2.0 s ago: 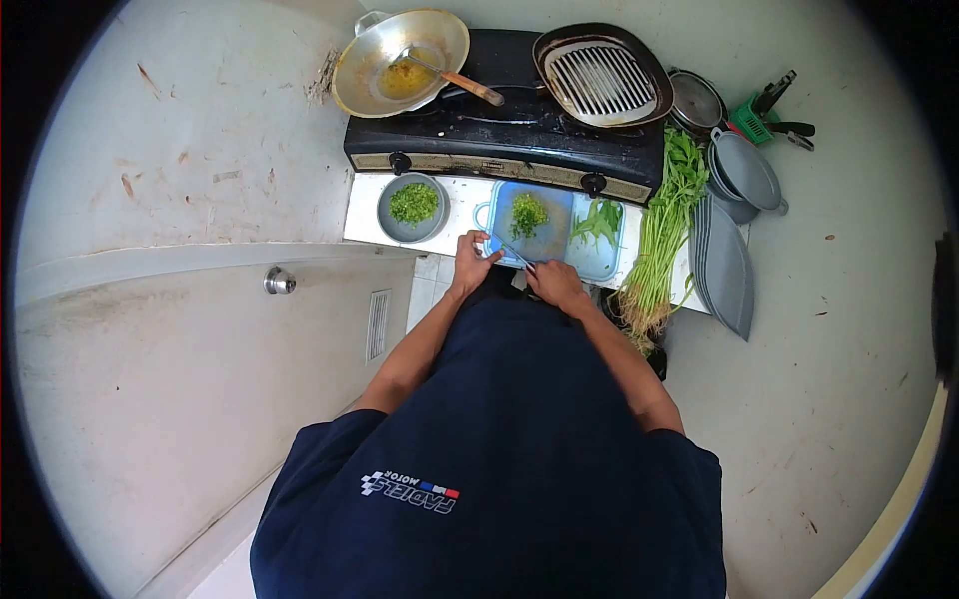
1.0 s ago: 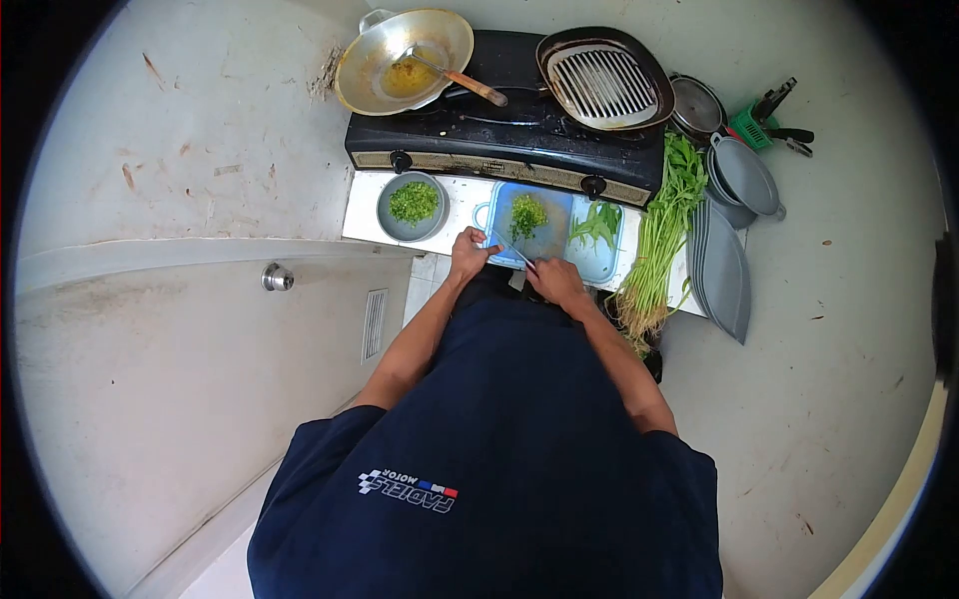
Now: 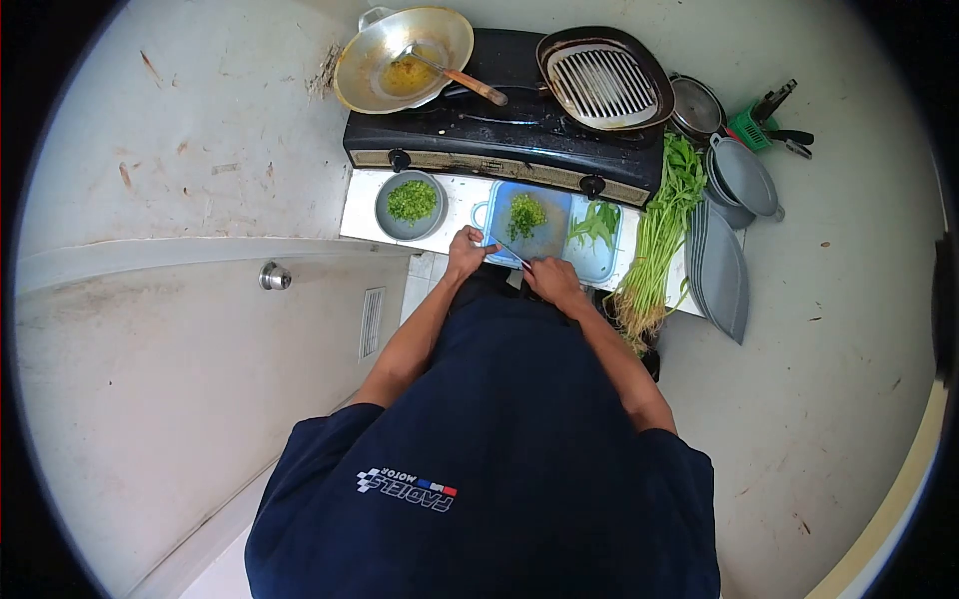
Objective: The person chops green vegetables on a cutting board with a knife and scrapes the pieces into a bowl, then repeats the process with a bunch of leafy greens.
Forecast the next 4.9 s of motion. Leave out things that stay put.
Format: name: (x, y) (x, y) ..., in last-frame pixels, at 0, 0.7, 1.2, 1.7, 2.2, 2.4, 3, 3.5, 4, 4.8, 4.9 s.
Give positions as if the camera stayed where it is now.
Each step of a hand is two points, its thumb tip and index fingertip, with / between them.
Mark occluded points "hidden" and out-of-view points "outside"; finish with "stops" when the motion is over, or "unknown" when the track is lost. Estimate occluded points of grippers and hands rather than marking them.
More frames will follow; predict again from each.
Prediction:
left hand: (499, 247)/(480, 241) (500, 249)/(479, 241) (498, 249)/(479, 240) (496, 247)/(478, 237) (496, 249)/(479, 237) (497, 248)/(479, 238) (497, 249)/(479, 240) (494, 248)/(478, 237) (495, 249)/(479, 238) (490, 237)/(492, 218) (497, 237)/(505, 219)
right hand: (525, 273)/(536, 273) (527, 274)/(538, 274) (523, 271)/(535, 271) (526, 272)/(538, 273) (522, 272)/(534, 271) (527, 275)/(537, 275) (525, 275)/(538, 276) (525, 274)/(536, 274) (525, 276)/(537, 275) (527, 253)/(544, 254) (527, 252)/(544, 252)

